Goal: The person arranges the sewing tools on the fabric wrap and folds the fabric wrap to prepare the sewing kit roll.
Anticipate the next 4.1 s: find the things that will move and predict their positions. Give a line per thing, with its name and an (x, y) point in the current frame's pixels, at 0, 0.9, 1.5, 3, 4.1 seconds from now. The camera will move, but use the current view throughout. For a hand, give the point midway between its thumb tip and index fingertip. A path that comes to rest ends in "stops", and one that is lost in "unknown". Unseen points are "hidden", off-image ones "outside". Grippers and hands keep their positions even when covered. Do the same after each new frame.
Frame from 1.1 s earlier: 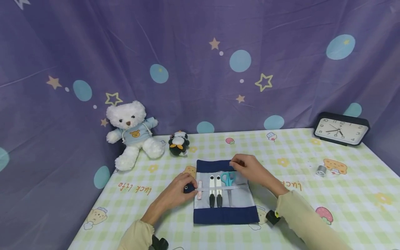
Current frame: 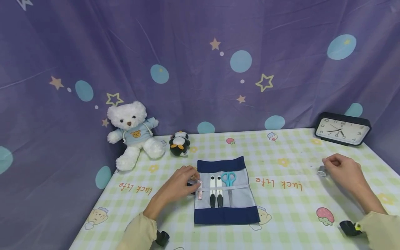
small gray thread spool: (322, 172) (322, 170) (321, 173) (287, 170) (252, 175)
left hand: (196, 183) (231, 190) stops
right hand: (320, 161) (322, 166) (318, 167) (281, 163) (246, 170)

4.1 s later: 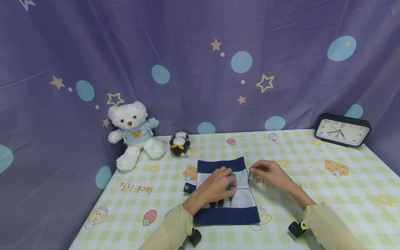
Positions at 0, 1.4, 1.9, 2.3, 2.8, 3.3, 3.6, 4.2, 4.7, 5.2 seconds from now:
small gray thread spool: (252, 175) (243, 178) (242, 179) (242, 180) (241, 180) (241, 180) (241, 181) (241, 182) stops
right hand: (246, 170) (236, 177) (236, 178) (235, 177) (236, 178) (237, 180) (236, 178) (237, 180) stops

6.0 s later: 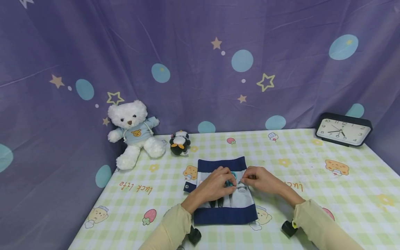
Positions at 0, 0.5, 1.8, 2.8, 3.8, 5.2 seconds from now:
navy fabric wrap: (223, 192) (223, 192) (224, 192) (224, 191) (232, 185) (236, 187)
small gray thread spool: (242, 185) (242, 186) (242, 187) (243, 189) (246, 196) (237, 203)
left hand: (231, 188) (231, 186) (190, 221) (188, 214) (194, 180) (201, 168)
right hand: (237, 183) (237, 178) (237, 157) (244, 161) (265, 181) (267, 210)

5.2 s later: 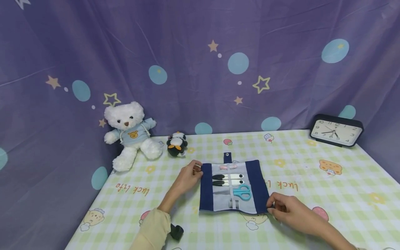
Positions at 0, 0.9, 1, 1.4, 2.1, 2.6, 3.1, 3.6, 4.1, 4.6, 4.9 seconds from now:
left hand: (198, 169) (205, 210) (204, 213) (203, 210) (202, 201) (202, 195) (201, 190) stops
right hand: (264, 210) (258, 212) (258, 212) (258, 209) (259, 200) (257, 193) (256, 187) (255, 185) (255, 185) (252, 194) (253, 194)

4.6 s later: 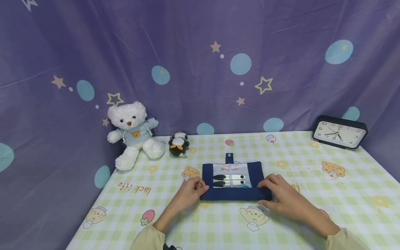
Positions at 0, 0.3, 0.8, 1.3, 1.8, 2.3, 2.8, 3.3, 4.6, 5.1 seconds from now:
left hand: (203, 188) (203, 188) (207, 190) (208, 195) (207, 193) (205, 190) (205, 185) (203, 181) (204, 180) (204, 177)
right hand: (253, 195) (255, 195) (254, 195) (254, 194) (254, 192) (254, 190) (254, 187) (254, 185) (255, 181) (255, 178)

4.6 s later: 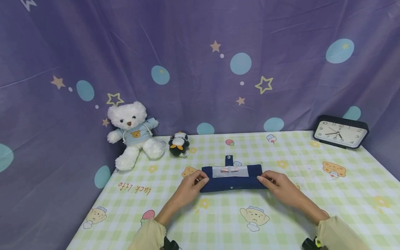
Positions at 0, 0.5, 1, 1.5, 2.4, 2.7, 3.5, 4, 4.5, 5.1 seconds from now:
left hand: (204, 180) (204, 178) (204, 177) (204, 180) (204, 178) (204, 176) (203, 172) stops
right hand: (255, 181) (255, 178) (254, 176) (252, 172) (247, 174) (247, 174) (247, 169) (247, 169) (245, 173) (245, 172)

